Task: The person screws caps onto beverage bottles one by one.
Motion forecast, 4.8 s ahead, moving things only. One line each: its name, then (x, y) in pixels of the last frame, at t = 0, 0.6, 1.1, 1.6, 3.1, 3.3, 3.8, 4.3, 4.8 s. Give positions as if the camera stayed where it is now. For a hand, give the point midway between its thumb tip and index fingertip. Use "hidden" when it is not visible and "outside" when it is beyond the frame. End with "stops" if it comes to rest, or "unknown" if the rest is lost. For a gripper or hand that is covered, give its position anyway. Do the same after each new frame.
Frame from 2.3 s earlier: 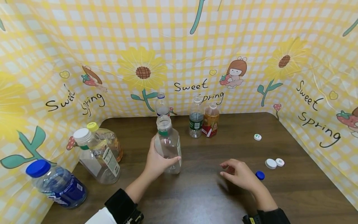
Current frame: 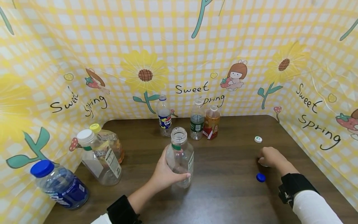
clear square bottle with green neck band: (182, 159) (185, 159) (187, 160) (188, 161) (193, 162) (194, 162) (194, 163) stops
large white bottle cap: (263, 161) (232, 136) (194, 127) (189, 132) (195, 132) (196, 132) (196, 134) (194, 136) (194, 137)
left hand: (179, 158) (181, 156) (182, 156) (184, 157) (189, 157) (190, 158) (190, 159) stops
right hand: (253, 159) (221, 137) (183, 129) (178, 135) (186, 135) stops

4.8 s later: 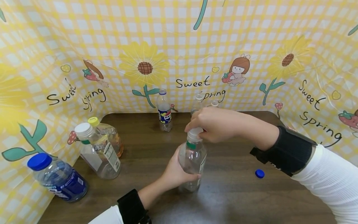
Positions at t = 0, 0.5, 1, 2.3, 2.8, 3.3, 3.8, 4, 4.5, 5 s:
clear square bottle with green neck band: (193, 162) (190, 160) (187, 159) (176, 158) (158, 145) (138, 133) (131, 125) (129, 125) stops
large white bottle cap: (195, 134) (192, 132) (188, 130) (173, 128) (151, 120) (129, 108) (122, 101) (119, 101) stops
left hand: (189, 157) (187, 156) (184, 155) (172, 153) (153, 142) (134, 130) (126, 121) (124, 121) (121, 121) (121, 121)
right hand: (187, 132) (193, 131) (204, 137) (212, 164) stops

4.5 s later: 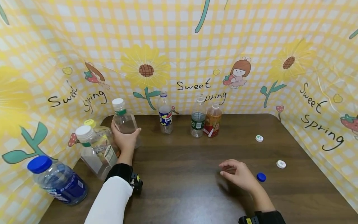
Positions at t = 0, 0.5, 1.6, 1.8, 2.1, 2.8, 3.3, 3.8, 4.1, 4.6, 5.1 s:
Pepsi bottle: (166, 114) (166, 114) (166, 114) (166, 114) (165, 114) (165, 114) (167, 114) (174, 120) (176, 125) (179, 137) (180, 150)
left hand: (122, 123) (122, 123) (155, 109) (156, 108) (158, 106) (160, 107) (163, 107) (170, 113) (172, 117) (176, 130) (177, 142)

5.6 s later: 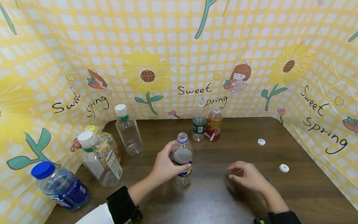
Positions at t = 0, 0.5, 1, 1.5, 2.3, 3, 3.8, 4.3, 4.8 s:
Pepsi bottle: (183, 159) (182, 161) (182, 161) (183, 162) (185, 163) (190, 168) (193, 169) stops
small blue bottle cap: (267, 180) (267, 182) (267, 183) (260, 182) (233, 164) (199, 142) (195, 143) (195, 145) (196, 148)
left hand: (180, 153) (180, 154) (179, 155) (180, 156) (183, 157) (188, 159) (192, 160) stops
right hand: (222, 172) (242, 175) (259, 184) (251, 183) (225, 166) (191, 145) (186, 147) (186, 146) (186, 144)

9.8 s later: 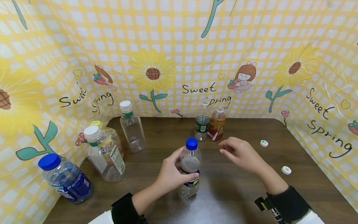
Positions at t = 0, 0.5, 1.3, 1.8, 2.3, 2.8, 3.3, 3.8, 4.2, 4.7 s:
Pepsi bottle: (191, 169) (187, 164) (186, 164) (180, 159) (167, 150) (150, 141) (141, 140) (136, 138) (132, 135) (132, 135)
small blue bottle cap: (192, 144) (185, 140) (185, 141) (178, 137) (163, 128) (144, 122) (136, 121) (130, 118) (126, 115) (126, 114)
left hand: (189, 160) (185, 155) (183, 155) (177, 150) (164, 142) (146, 134) (137, 133) (131, 132) (128, 131) (126, 131)
right hand: (214, 149) (220, 156) (223, 164) (221, 165) (222, 165) (222, 166) stops

